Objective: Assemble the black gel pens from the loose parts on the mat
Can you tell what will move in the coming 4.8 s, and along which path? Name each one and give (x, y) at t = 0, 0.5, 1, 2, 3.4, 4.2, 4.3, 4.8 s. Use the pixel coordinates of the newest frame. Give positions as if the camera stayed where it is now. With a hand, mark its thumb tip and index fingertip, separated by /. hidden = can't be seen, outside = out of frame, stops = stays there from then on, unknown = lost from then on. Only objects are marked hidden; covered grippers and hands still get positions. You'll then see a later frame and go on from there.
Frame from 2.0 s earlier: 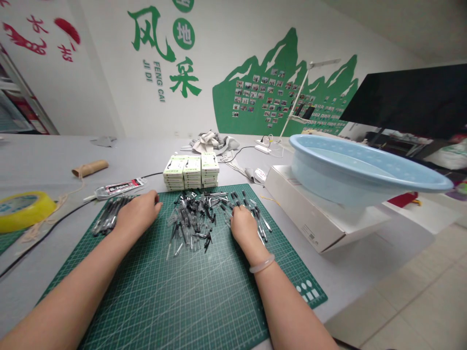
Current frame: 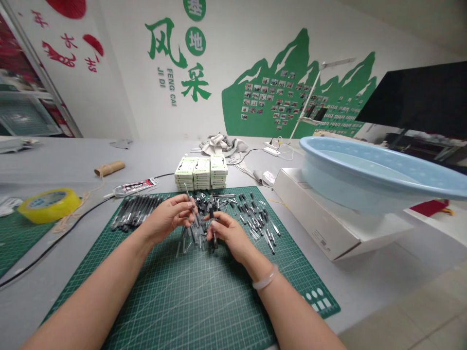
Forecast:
left hand: (194, 206)/(195, 206) (190, 198)/(190, 197) (196, 203)/(197, 204) (167, 195)/(170, 195) (183, 210)/(178, 203) (178, 215)/(180, 214) (181, 220)/(179, 223) (177, 227)/(175, 227)
right hand: (212, 223)/(207, 221) (205, 229)/(200, 230) (206, 229)/(200, 230) (214, 222)/(206, 221) (215, 220)/(208, 220) stops

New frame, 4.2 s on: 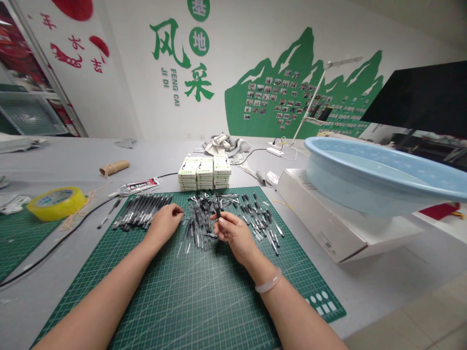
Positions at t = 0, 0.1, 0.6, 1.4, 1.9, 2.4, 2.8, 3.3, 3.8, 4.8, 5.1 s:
clear gel pen with black grip: (219, 216) (219, 216) (219, 216) (237, 207) (243, 203) (247, 201) (244, 202) (242, 202) (230, 210) (214, 223) (214, 223)
left hand: (182, 214)/(184, 214) (184, 220)/(182, 222) (180, 226)/(179, 227) (217, 232)/(223, 217) (209, 230)/(213, 215) (198, 216)/(201, 217) (192, 204)/(197, 203) (210, 195)/(210, 195) (213, 200)/(210, 199) (207, 215)/(207, 214) (207, 212)/(209, 207)
right hand: (220, 219)/(213, 218) (220, 219)/(213, 218) (220, 220)/(214, 219) (237, 208)/(231, 206) (242, 205)/(238, 203) (246, 203)/(242, 201) (244, 205)/(239, 202) (242, 205)/(237, 203) (229, 212)/(224, 211) (210, 230)/(215, 224) (215, 222)/(209, 229)

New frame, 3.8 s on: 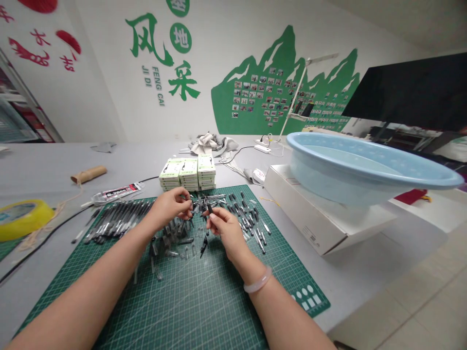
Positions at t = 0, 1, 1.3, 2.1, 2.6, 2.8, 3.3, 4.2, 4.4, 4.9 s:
clear gel pen with black grip: (212, 213) (195, 227) (194, 228) (194, 229) (193, 228) (193, 225) (194, 233) (134, 207) (124, 202) hidden
left hand: (194, 203)/(192, 202) (186, 220)/(187, 219) (186, 217)/(190, 212) (188, 214)/(191, 211) (190, 214)/(195, 215) (193, 217)/(203, 216) (189, 213)/(198, 214) unknown
right hand: (210, 214)/(205, 214) (191, 236)/(196, 229) (195, 226)/(189, 235) (194, 227)/(190, 233) (195, 227)/(189, 236) (196, 225)/(192, 234) (194, 228)/(188, 234) (198, 222)/(194, 228) (201, 220)/(199, 225) (226, 215)/(222, 212)

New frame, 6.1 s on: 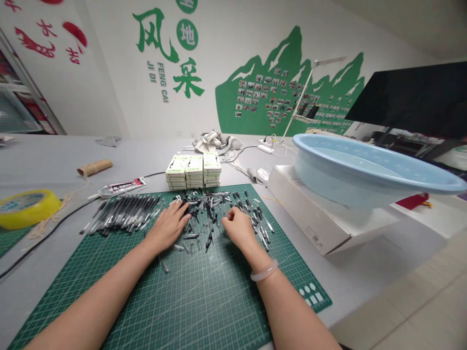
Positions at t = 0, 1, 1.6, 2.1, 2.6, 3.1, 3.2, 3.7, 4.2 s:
clear gel pen with black grip: hidden (219, 222) (216, 225) (202, 219) (202, 220) (206, 214) (209, 210) (244, 196) (243, 198)
thin pen refill: hidden hidden (177, 224) (177, 190) (180, 192) hidden hidden hidden hidden
left hand: (189, 216)/(189, 204) (192, 218)/(188, 219) (185, 220)/(174, 225) (184, 192)/(186, 194) (189, 195)/(189, 199) (190, 200)/(193, 202) (186, 200)/(187, 203) (192, 212)/(193, 215) (223, 222)/(230, 210)
right hand: (227, 220)/(228, 220) (222, 223)/(219, 219) (216, 217)/(218, 220) (204, 229)/(200, 225) (204, 231)/(199, 227) (205, 225)/(203, 223) (210, 222)/(207, 220) (241, 207)/(240, 203) (240, 207)/(238, 204)

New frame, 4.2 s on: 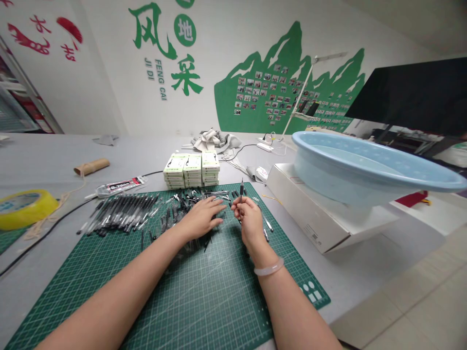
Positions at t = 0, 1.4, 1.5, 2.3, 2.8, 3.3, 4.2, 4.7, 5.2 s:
clear gel pen with black grip: (242, 196) (215, 205) (211, 209) (206, 217) (200, 221) (200, 224) (201, 225) (201, 224) (203, 213)
left hand: (221, 221)/(228, 209) (199, 192)/(198, 191) (197, 195)/(197, 193) (197, 210)/(197, 207) (192, 213)/(194, 210) (190, 215)/(192, 211) (192, 212)/(194, 209) (190, 208)/(194, 205) (194, 210)/(199, 205)
right hand: (239, 206)/(236, 203) (217, 214)/(212, 212) (214, 216)/(208, 214) (208, 222)/(205, 216) (201, 224)/(203, 226) (202, 221)/(196, 233) (202, 221)/(196, 234) (203, 220)/(196, 232) (206, 216)/(202, 223)

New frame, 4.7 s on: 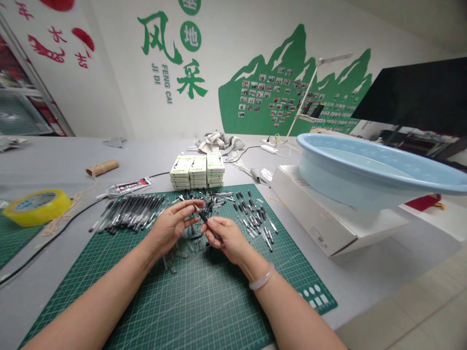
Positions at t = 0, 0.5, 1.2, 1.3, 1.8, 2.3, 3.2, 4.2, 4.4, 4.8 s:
clear gel pen with black grip: (208, 224) (210, 213) (148, 198) (136, 198) hidden hidden hidden hidden hidden hidden
clear gel pen with black grip: hidden hidden hidden hidden hidden hidden hidden hidden (214, 217) (221, 210)
left hand: (196, 208)/(200, 205) (201, 210)/(205, 205) (153, 210)/(147, 208) (140, 209)/(132, 210) (147, 204)/(142, 206) (195, 204)/(191, 195) (193, 200)/(194, 203) (214, 208)/(215, 206) (208, 214)/(209, 212) (200, 214)/(205, 214)
right hand: (210, 220)/(203, 231) (213, 216)/(208, 222) (217, 214)/(212, 212) (217, 215)/(213, 213) (219, 215)/(217, 213) (231, 210)/(229, 207) (232, 212)/(228, 208) (227, 213)/(224, 204) (214, 221)/(208, 213) (216, 213)/(216, 213)

